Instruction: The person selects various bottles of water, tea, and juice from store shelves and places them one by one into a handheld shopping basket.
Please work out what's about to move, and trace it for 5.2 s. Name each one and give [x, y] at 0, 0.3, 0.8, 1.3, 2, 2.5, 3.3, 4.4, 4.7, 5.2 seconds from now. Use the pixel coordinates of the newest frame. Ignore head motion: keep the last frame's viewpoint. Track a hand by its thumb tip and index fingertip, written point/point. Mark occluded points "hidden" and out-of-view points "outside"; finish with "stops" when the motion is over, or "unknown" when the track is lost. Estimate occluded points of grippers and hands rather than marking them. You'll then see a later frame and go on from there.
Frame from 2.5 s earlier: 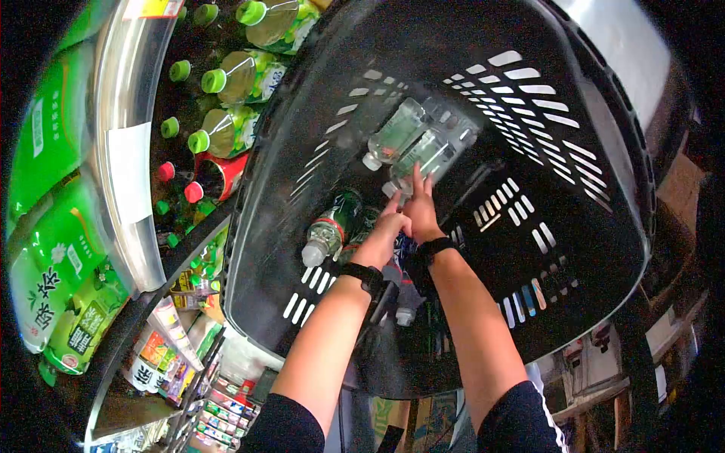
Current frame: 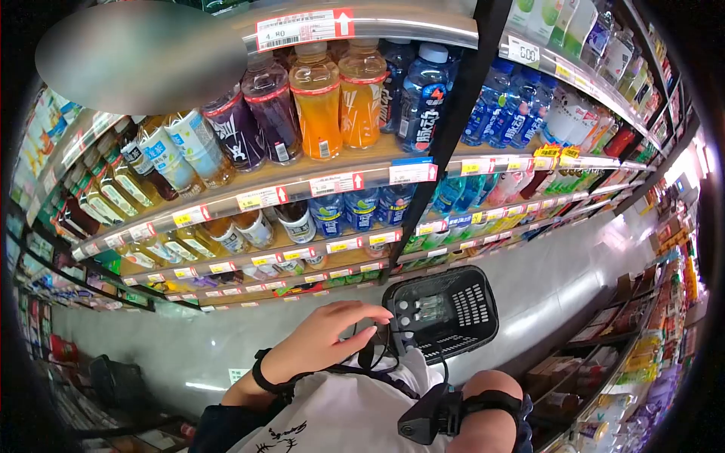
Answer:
dark tea bottle with white cap: [296, 220] [296, 220] [305, 217] [289, 213] [332, 265] [453, 320] [445, 322] stops
left hand: [378, 334]/[393, 316] [371, 293]/[371, 272] [298, 212]/[283, 196] [299, 223]/[287, 202] [311, 285]/[324, 247] [443, 323]/[464, 308] [440, 318]/[436, 319] [454, 293]/[457, 294] [448, 268]/[449, 271] [374, 267]/[376, 268]
right hand: outside [401, 334]/[391, 323] [316, 222]/[316, 218] [305, 207]/[294, 213] [332, 258]/[332, 252] [467, 313]/[455, 309] [444, 318]/[453, 324] [458, 304]/[456, 301] [456, 281]/[453, 276] [395, 267]/[395, 263]

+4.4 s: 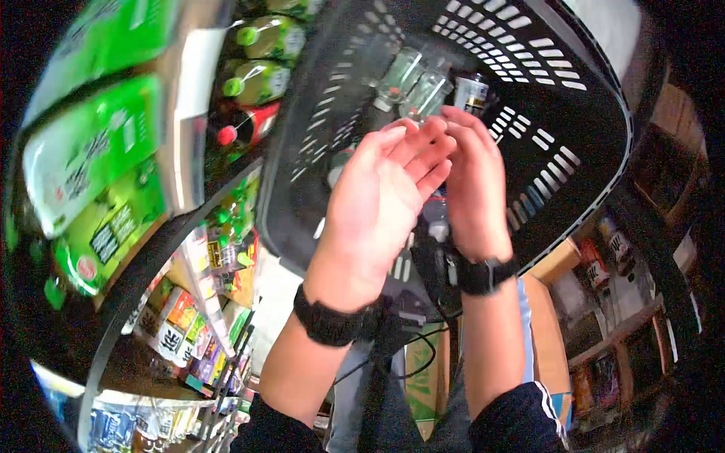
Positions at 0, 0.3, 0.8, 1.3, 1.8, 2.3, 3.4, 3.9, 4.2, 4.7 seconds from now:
large blue lime Mizone bottle: [124, 443] [124, 443] [124, 443] [124, 443] [130, 447] outside [466, 145] [486, 118] [483, 122] [478, 131]
left hand: [389, 131]/[410, 124] [129, 385]/[142, 376] [168, 421]/[168, 420] [135, 435]/[128, 426] [138, 438]/[129, 417] outside [459, 138]/[451, 134] [478, 127]/[469, 128] [468, 147]/[466, 146] [378, 219]/[384, 206]
right hand: [456, 124]/[444, 110] [215, 350]/[190, 284] [160, 401]/[152, 390] [142, 442]/[123, 430] [139, 452]/[120, 432] unknown

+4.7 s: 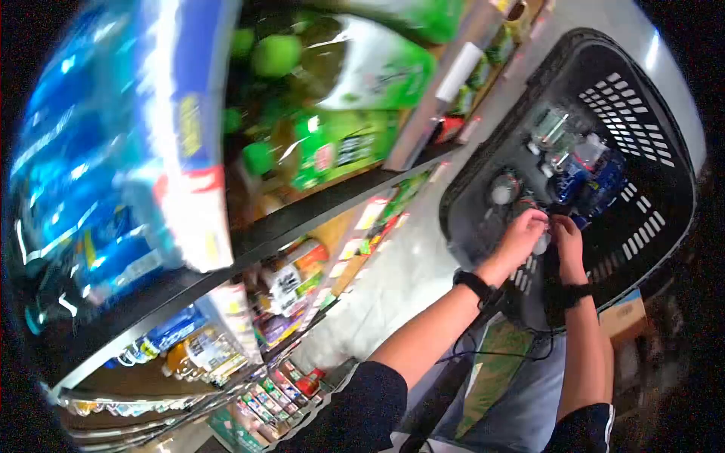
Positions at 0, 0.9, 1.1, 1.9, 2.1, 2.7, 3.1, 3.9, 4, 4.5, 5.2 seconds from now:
large blue lime Mizone bottle: [164, 324] [164, 324] [159, 325] [192, 411] outside [595, 223] [581, 176] [567, 144] [571, 140] [570, 131] [567, 134]
left hand: [541, 226]/[544, 219] [195, 363]/[176, 354] [175, 341]/[158, 329] [184, 394]/[162, 390] outside [589, 237]/[583, 220] [585, 218]/[572, 195] [561, 182]/[556, 157] [565, 176]/[561, 150] [555, 163]/[550, 143] [435, 361]/[442, 332]
right hand: [556, 225]/[551, 219] [256, 361]/[241, 341] [191, 368]/[174, 329] [162, 416]/[175, 382] outside/[261, 442] [607, 214]/[616, 209] [577, 180]/[601, 168] [568, 152]/[580, 138] [573, 150]/[582, 134] [558, 166]/[558, 151] [463, 299]/[452, 281]

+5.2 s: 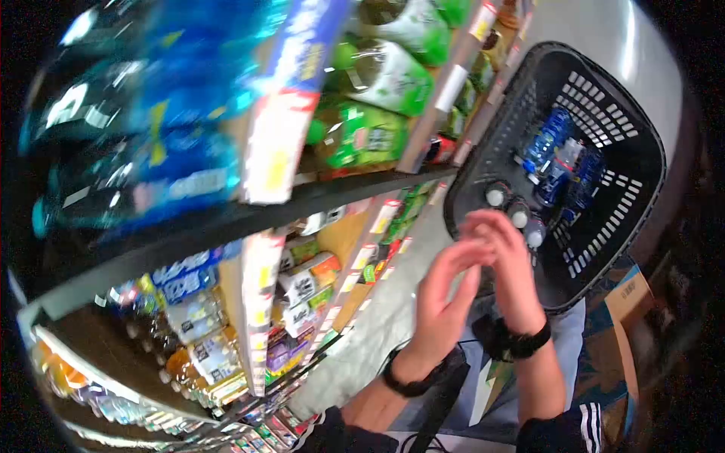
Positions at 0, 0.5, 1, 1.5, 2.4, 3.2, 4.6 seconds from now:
black shopping basket: [557, 179] [557, 179] [557, 179] [557, 179] [557, 179] [557, 179] [568, 153]
large blue peach Mizone bottle: [170, 277] [170, 277] [162, 309] [440, 404] [576, 170] [578, 160] [588, 139]
left hand: [476, 272]/[476, 241] [154, 315]/[131, 298] [190, 308]/[161, 303] [424, 441]/outside [588, 181]/[571, 161] [579, 191]/[571, 175] [518, 256]/[495, 245]
right hand: [484, 231]/[472, 221] [175, 344]/[188, 295] [146, 307]/[151, 311] [489, 416]/[438, 402] [574, 160]/[575, 154] [577, 177]/[583, 173] [521, 264]/[529, 237]

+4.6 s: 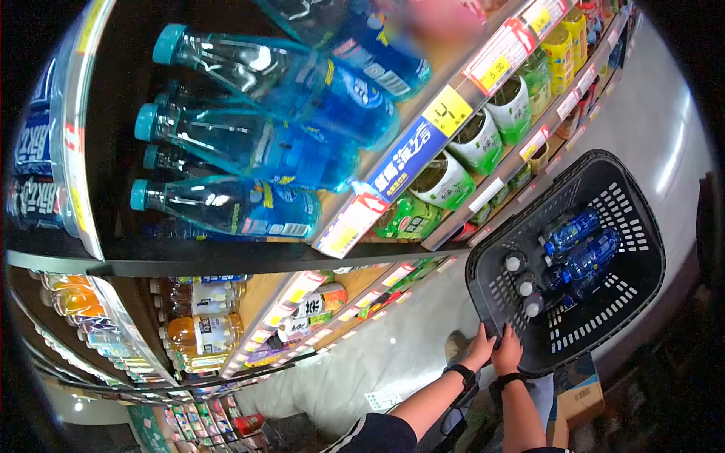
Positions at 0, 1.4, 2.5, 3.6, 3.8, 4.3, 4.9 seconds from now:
black shopping basket: [566, 266] [578, 255] [581, 261] stops
teal drink bottle with blue label: [232, 206] [232, 206] [200, 210] [587, 316] [582, 323] [577, 305] [570, 302]
left hand: [495, 338]/[480, 323] [515, 335]/[502, 334] [169, 206]/[112, 222] [578, 361]/[607, 360] [578, 351]/[592, 341] [570, 319]/[577, 307] [554, 329]/[565, 316]
right hand: [495, 345]/[509, 325] [515, 340]/[525, 327] [217, 235]/[204, 182] [612, 303]/[593, 299] [593, 314]/[585, 316] [577, 295]/[578, 301] [566, 312]/[562, 310]

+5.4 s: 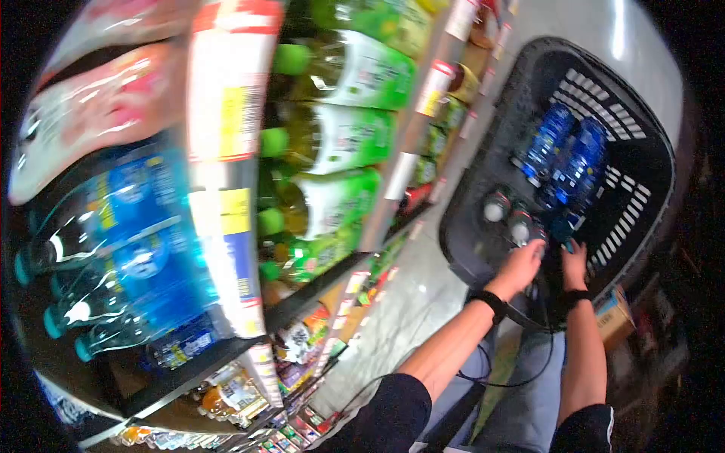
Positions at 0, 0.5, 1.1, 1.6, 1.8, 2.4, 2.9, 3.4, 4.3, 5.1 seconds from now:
teal drink bottle with blue label: [147, 317] [147, 317] [152, 345] [214, 405] [374, 409] [538, 219] [513, 195] [517, 191] hidden [446, 254]
left hand: [537, 256]/[542, 241] [177, 373]/[140, 375] [142, 352]/[119, 350] [236, 425]/[204, 447] [396, 445]/outside [534, 240]/[543, 223] [506, 216]/[507, 193] [509, 208]/[507, 196] [503, 209]/[515, 197] [287, 319]/[276, 299]
right hand: [561, 248]/[571, 239] [326, 292]/[319, 273] [155, 368]/[187, 313] outside/[202, 371] outside/[398, 350] [542, 213]/[539, 203] [507, 193]/[507, 188] [511, 195]/[510, 187] [501, 196]/[499, 186] [500, 245]/[476, 219]

